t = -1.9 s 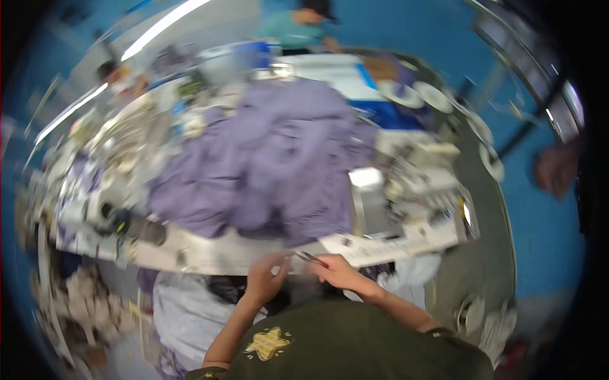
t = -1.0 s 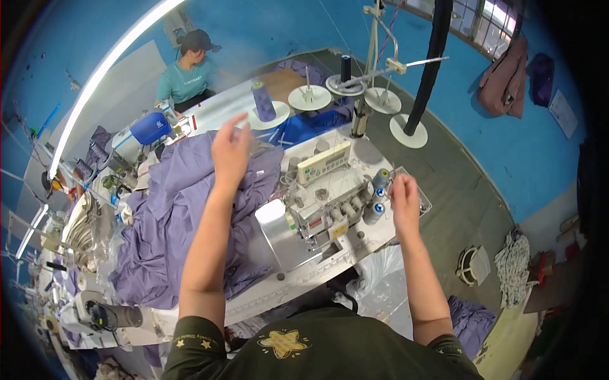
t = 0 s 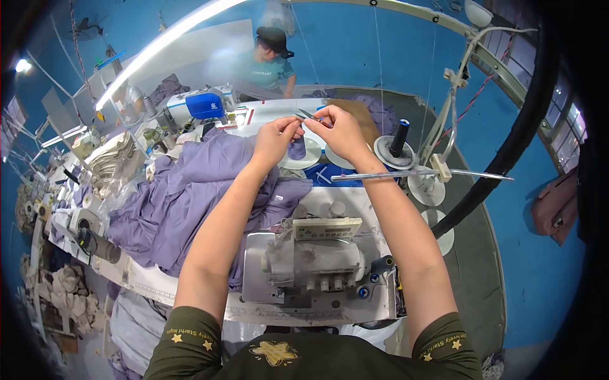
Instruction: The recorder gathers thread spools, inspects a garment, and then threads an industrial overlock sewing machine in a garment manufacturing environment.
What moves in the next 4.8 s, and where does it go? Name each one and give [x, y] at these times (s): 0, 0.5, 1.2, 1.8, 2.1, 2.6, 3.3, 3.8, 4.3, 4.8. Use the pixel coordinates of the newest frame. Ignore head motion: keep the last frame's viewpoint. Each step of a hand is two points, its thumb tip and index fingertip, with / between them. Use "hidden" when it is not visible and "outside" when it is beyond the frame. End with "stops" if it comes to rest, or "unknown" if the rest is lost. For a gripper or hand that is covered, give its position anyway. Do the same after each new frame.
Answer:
red thread snips: [311, 117] [309, 113] [355, 219] [381, 297] stops
purple thread cone: [297, 146] [297, 146] [285, 114] [310, 292] [372, 313] [402, 300] [403, 303] [409, 307] stops
light grey thread cone: [363, 292] [363, 292] [363, 292] [363, 292] [363, 292] [363, 295] [356, 295] [378, 307] stops
left hand: [298, 123]/[303, 123] [302, 120]/[308, 121] [290, 117]/[282, 113] [308, 313]/[312, 270] [365, 329]/[383, 307] [355, 304]/[367, 288] [352, 302]/[363, 288] [370, 314]/[379, 284] [370, 330]/[382, 295] [362, 328]/[378, 298]
right hand: [309, 124]/[320, 120] [307, 118]/[318, 119] [385, 311]/[387, 309] [363, 316]/[373, 305] [353, 322]/[373, 300] [396, 302]/[411, 297] [396, 303]/[409, 296] [388, 316]/[404, 299] [383, 318]/[380, 299] [365, 321]/[385, 303]

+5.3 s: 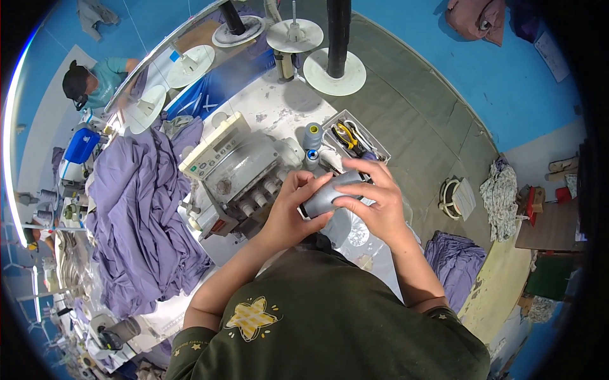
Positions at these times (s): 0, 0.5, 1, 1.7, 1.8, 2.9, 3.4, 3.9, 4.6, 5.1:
light grey thread cone: [332, 194] [329, 197] [336, 193] [340, 193] [341, 193] [330, 179] [333, 191] [298, 86] [125, 90] [137, 104]
left hand: [327, 216]/[331, 177] [313, 218]/[317, 178] [316, 214]/[328, 182] [328, 215]/[335, 182] [328, 215]/[335, 181] [328, 204]/[322, 165] [324, 218]/[327, 178] [279, 233]/[270, 175] [104, 156]/[103, 139] [123, 108]/[120, 88]
right hand: [340, 203]/[344, 178] [373, 178]/[376, 177] [385, 190]/[389, 187] [417, 192]/[415, 185] [416, 193]/[415, 187] [354, 229]/[356, 220] [375, 169]/[355, 160] [297, 99]/[306, 66] [119, 94]/[127, 71] [139, 103]/[129, 84]

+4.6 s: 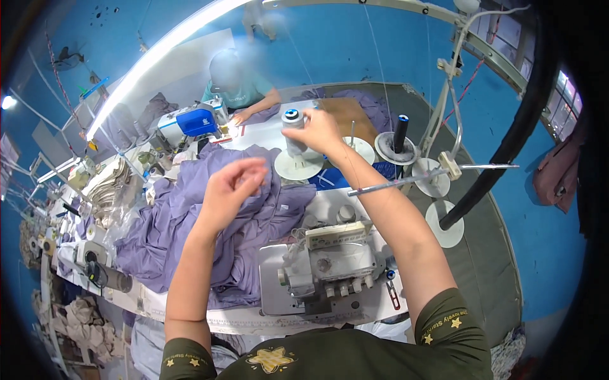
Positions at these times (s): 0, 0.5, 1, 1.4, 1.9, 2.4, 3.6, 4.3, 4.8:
light grey thread cone: [294, 132] [297, 152] [289, 151] [292, 151] stops
left hand: [261, 178]/[266, 163] [286, 146]/[293, 129] [296, 136]/[296, 121] [304, 126]/[300, 127] [295, 99]/[292, 97] [287, 120]/[286, 116] [291, 81]/[301, 72] [305, 96]/[313, 86] [298, 113]/[298, 103]
right hand: [290, 132]/[303, 116] [299, 152]/[299, 129] [309, 127]/[303, 110] [311, 111]/[305, 99] [309, 91]/[304, 90] [301, 135]/[296, 116] [286, 111]/[283, 114] [307, 131]/[302, 129] [305, 127]/[299, 125]

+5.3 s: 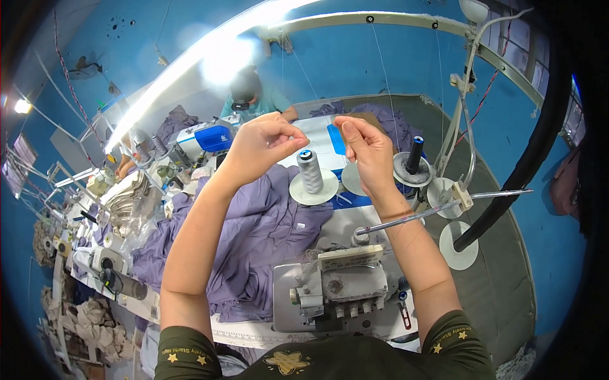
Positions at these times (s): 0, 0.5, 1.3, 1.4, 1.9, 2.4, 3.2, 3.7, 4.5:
left hand: [302, 146]/[300, 140] [300, 143]/[300, 138] [292, 132]/[295, 129] [288, 128]/[293, 129] [289, 128]/[295, 132] [295, 141]/[293, 139] [293, 135]/[298, 138] [295, 135]/[300, 140] [296, 150]/[302, 148]
right hand: [337, 130]/[329, 128] [316, 137]/[313, 137] [302, 142]/[302, 136] [303, 142]/[304, 127] [301, 147]/[312, 121] [307, 140]/[308, 136] [306, 141]/[311, 142] [305, 142]/[310, 143] [308, 150]/[320, 153]

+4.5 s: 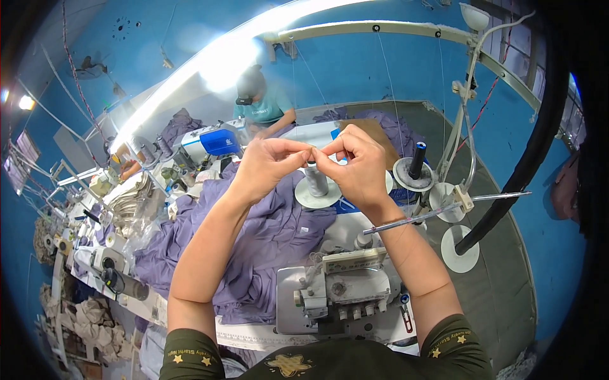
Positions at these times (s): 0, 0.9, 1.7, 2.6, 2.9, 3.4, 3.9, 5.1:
light grey thread cone: [402, 298] [402, 298] [406, 318] [412, 342] [412, 332] [418, 332] [408, 342] [371, 165]
left hand: [306, 154]/[312, 152] [267, 167]/[282, 146] [334, 316]/[344, 313] [398, 337]/[402, 334] [396, 327]/[401, 330] [401, 326]/[406, 327] [385, 345]/[402, 327] [315, 254]/[324, 243]
right hand: [319, 153]/[330, 156] [389, 206]/[392, 187] [411, 322]/[417, 308] [405, 351]/[409, 347] [450, 371]/[453, 369] [439, 347]/[454, 327] [407, 349]/[424, 329] [368, 160]/[372, 139]

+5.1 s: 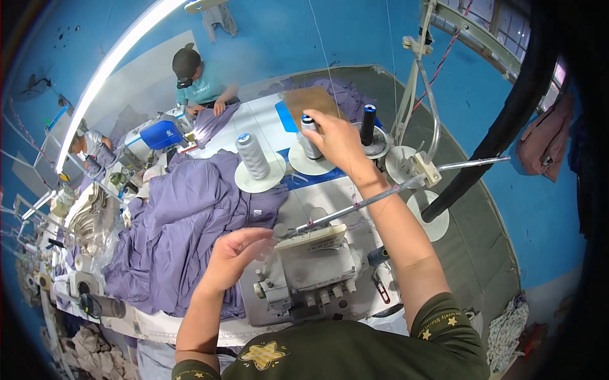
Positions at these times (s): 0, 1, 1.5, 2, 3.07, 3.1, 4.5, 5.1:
left hand: [262, 245]/[270, 232] [312, 136]/[305, 108] [314, 144]/[322, 126] [327, 149]/[326, 143] [306, 95]/[314, 80] [311, 101]/[321, 87] [309, 174]/[311, 171] [299, 169]/[305, 172]
right hand: [308, 131]/[309, 107] [321, 136]/[318, 123] [338, 156]/[338, 161] [361, 136]/[354, 131] [316, 140]/[311, 135] [316, 141]/[310, 136] [334, 134]/[329, 132] [319, 162]/[317, 161]

